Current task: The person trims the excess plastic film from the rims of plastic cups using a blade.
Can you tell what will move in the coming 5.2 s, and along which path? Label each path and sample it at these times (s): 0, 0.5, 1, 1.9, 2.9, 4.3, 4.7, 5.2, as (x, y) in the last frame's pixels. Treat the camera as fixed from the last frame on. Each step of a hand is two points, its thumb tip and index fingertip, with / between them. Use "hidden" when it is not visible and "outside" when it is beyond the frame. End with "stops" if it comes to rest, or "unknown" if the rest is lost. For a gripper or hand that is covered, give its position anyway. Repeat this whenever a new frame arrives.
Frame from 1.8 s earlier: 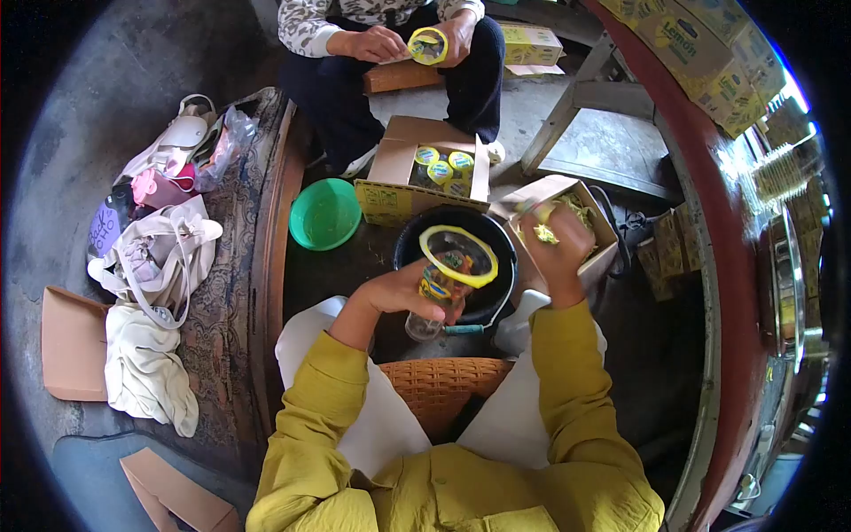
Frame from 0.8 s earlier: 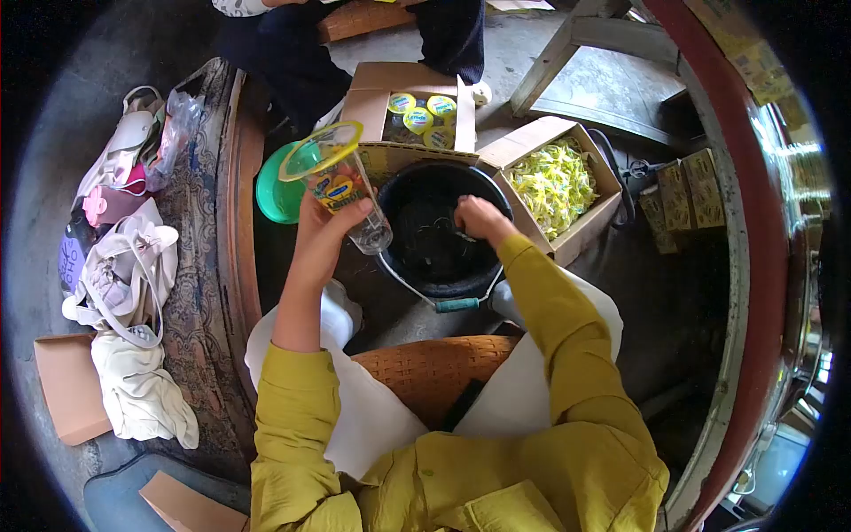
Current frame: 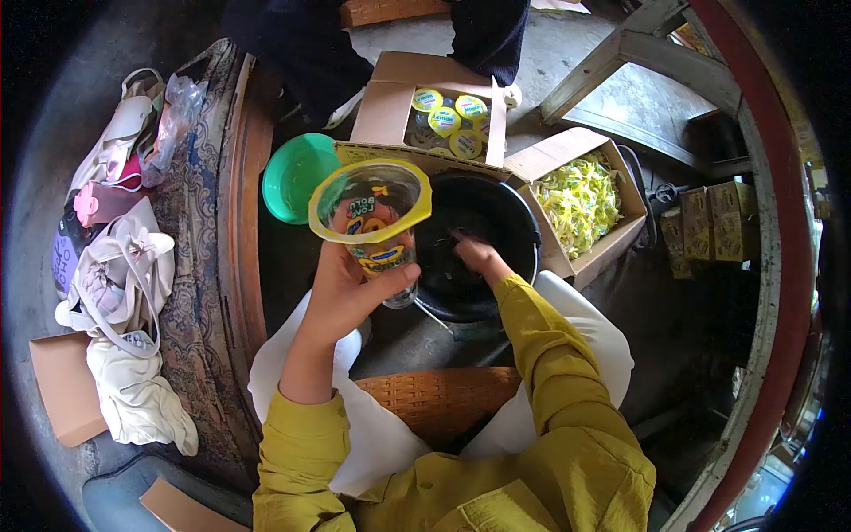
clear plastic cup with yellow rim: (379, 234) (394, 232) (406, 238) (411, 236) (416, 234) (371, 221) (368, 220) (364, 225)
thin metal blade: (457, 235) hidden hidden hidden hidden (507, 214) (594, 220) (600, 232)
left hand: (415, 275)/(384, 210) (423, 270)/(393, 213) (432, 279)/(405, 213) (435, 278)/(407, 213) (435, 281)/(404, 209) (401, 257)/(368, 192) (400, 256)/(364, 192) (397, 263)/(362, 194)
right hand: (460, 250)/(452, 238) (473, 250)/(473, 248) (476, 263)/(478, 261) (467, 256)/(467, 245) (454, 257)/(452, 252) (528, 219)/(522, 214) (611, 222)/(605, 219) (608, 221)/(606, 219)

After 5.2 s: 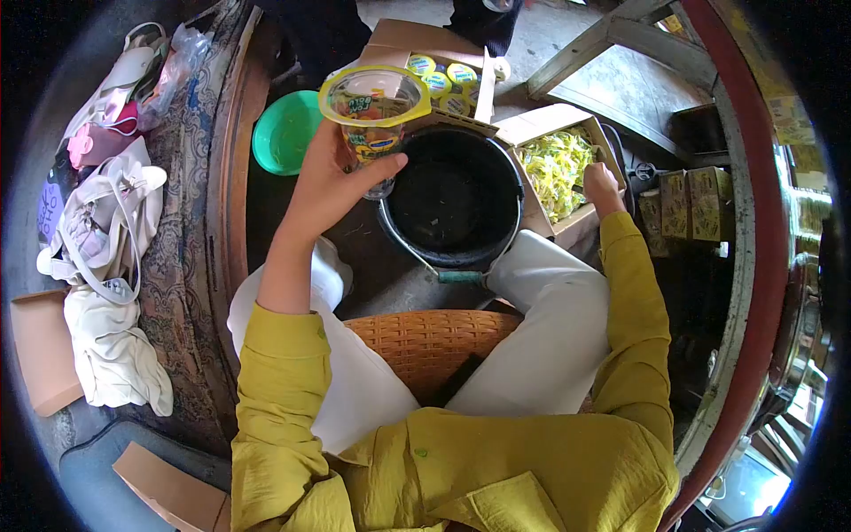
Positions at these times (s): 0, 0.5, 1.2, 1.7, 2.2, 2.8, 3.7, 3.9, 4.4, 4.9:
clear plastic cup with yellow rim: (374, 129) (384, 134) (368, 132) (371, 132) (364, 122) (385, 125) (389, 127) (414, 132) (422, 137) (413, 135)
thin metal blade: (581, 190) hidden hidden hidden hidden (497, 164) (614, 148) (599, 117) (542, 101) (549, 107)
yellow film strip: hidden hidden hidden hidden (428, 197) (482, 152) hidden hidden hidden hidden
left hand: (401, 163)/(373, 105) (407, 169)/(378, 115) (389, 166)/(358, 114) (392, 169)/(359, 104) (389, 152)/(357, 108) (408, 162)/(377, 116) (409, 163)/(383, 117) (432, 169)/(405, 110) (444, 178)/(411, 102) (454, 178)/(400, 104)
right hand: (589, 180)/(587, 179) (466, 200)/(460, 199) (418, 221)/(418, 215) (424, 227)/(426, 224) (438, 193)/(443, 192) (482, 166)/(498, 157) (604, 149)/(616, 145) (596, 129)/(600, 110) (539, 101)/(547, 92) (537, 136)/(561, 92)

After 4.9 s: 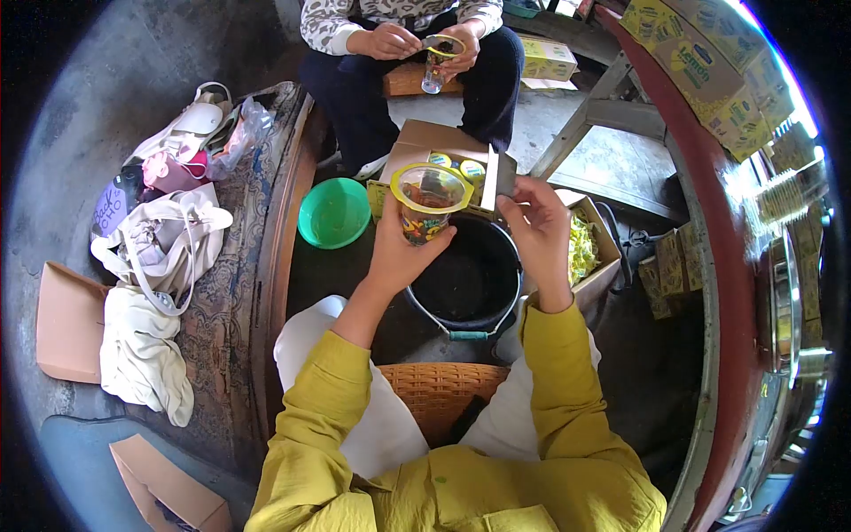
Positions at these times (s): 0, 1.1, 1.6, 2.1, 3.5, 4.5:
clear plastic cup with yellow rim: (427, 206) (430, 226) (420, 227) (428, 232) (431, 238) (433, 229)
thin metal blade: (505, 182) (479, 220) (470, 219) (476, 221) (479, 218) (468, 222)
left hand: (452, 233)/(420, 187) (463, 248)/(427, 195) (455, 253)/(422, 202) (459, 258)/(421, 203) (442, 259)/(423, 197) (459, 257)/(429, 203)
right hand: (500, 202)/(511, 172) (477, 230)/(488, 219) (469, 235)/(482, 226) (472, 232)/(482, 227) (481, 234)/(489, 227) (477, 237)/(481, 234)

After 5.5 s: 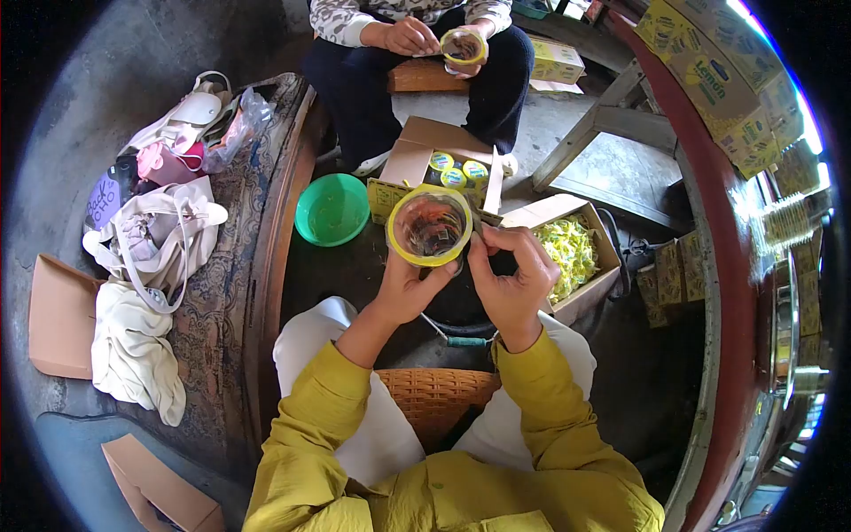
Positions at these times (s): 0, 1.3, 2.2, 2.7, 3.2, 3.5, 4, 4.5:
clear plastic cup with yellow rim: (429, 229) (441, 238) (443, 238) (443, 244) (445, 252) (439, 248) (429, 230) (437, 235)
thin metal blade: (477, 225) (496, 221) (488, 225) stops
left hand: (453, 263)/(421, 201) (467, 271)/(442, 211) (463, 267)/(445, 214) (460, 279)/(449, 218) (459, 286)/(455, 226) (464, 289)/(446, 221) (455, 261)/(421, 202) (461, 268)/(429, 208)

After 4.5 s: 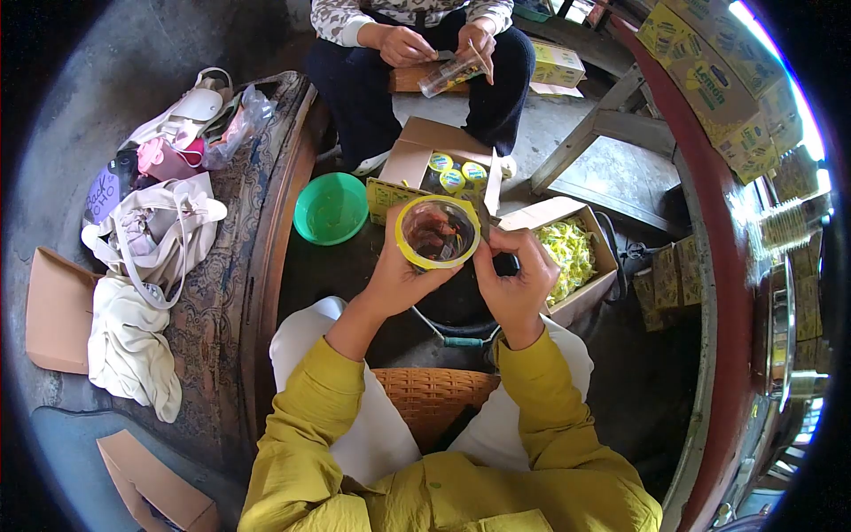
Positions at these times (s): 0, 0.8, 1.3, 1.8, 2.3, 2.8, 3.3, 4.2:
clear plastic cup with yellow rim: (436, 234) (442, 238) (438, 235) (439, 237) (439, 236) (434, 231) (443, 248) (438, 261)
left hand: (460, 267)/(429, 207) (461, 272)/(438, 212) (456, 268)/(439, 209) (458, 273)/(445, 216) (456, 270)/(439, 204) (458, 265)/(438, 207) (457, 283)/(448, 219) (450, 298)/(457, 237)

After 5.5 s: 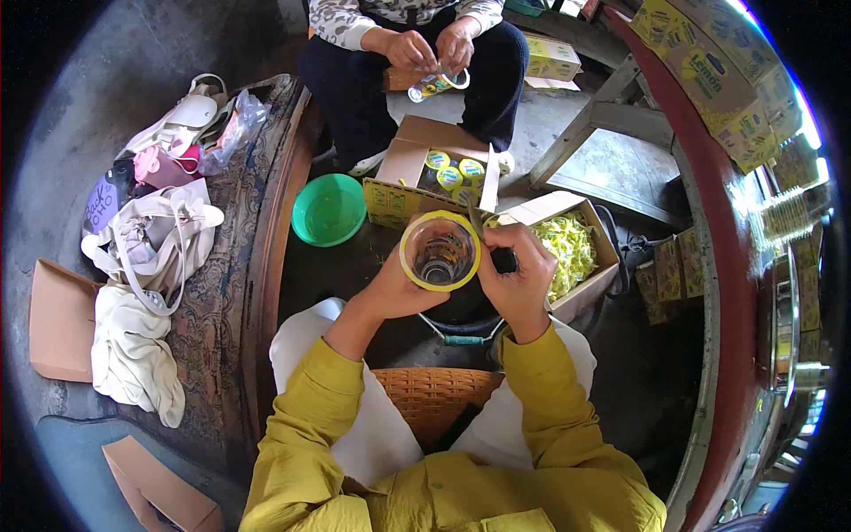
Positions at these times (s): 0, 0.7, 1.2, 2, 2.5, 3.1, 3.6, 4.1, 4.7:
clear plastic cup with yellow rim: (439, 253) (430, 244) (435, 237) (435, 236) (438, 239) (431, 241) (436, 249) (432, 251) (428, 245)
left hand: (452, 290)/(449, 223) (457, 279)/(430, 217) (457, 269)/(437, 210) (456, 266)/(443, 212) (458, 272)/(442, 212) (461, 276)/(438, 214) (462, 277)/(447, 225) (453, 285)/(438, 224) (457, 270)/(428, 213)

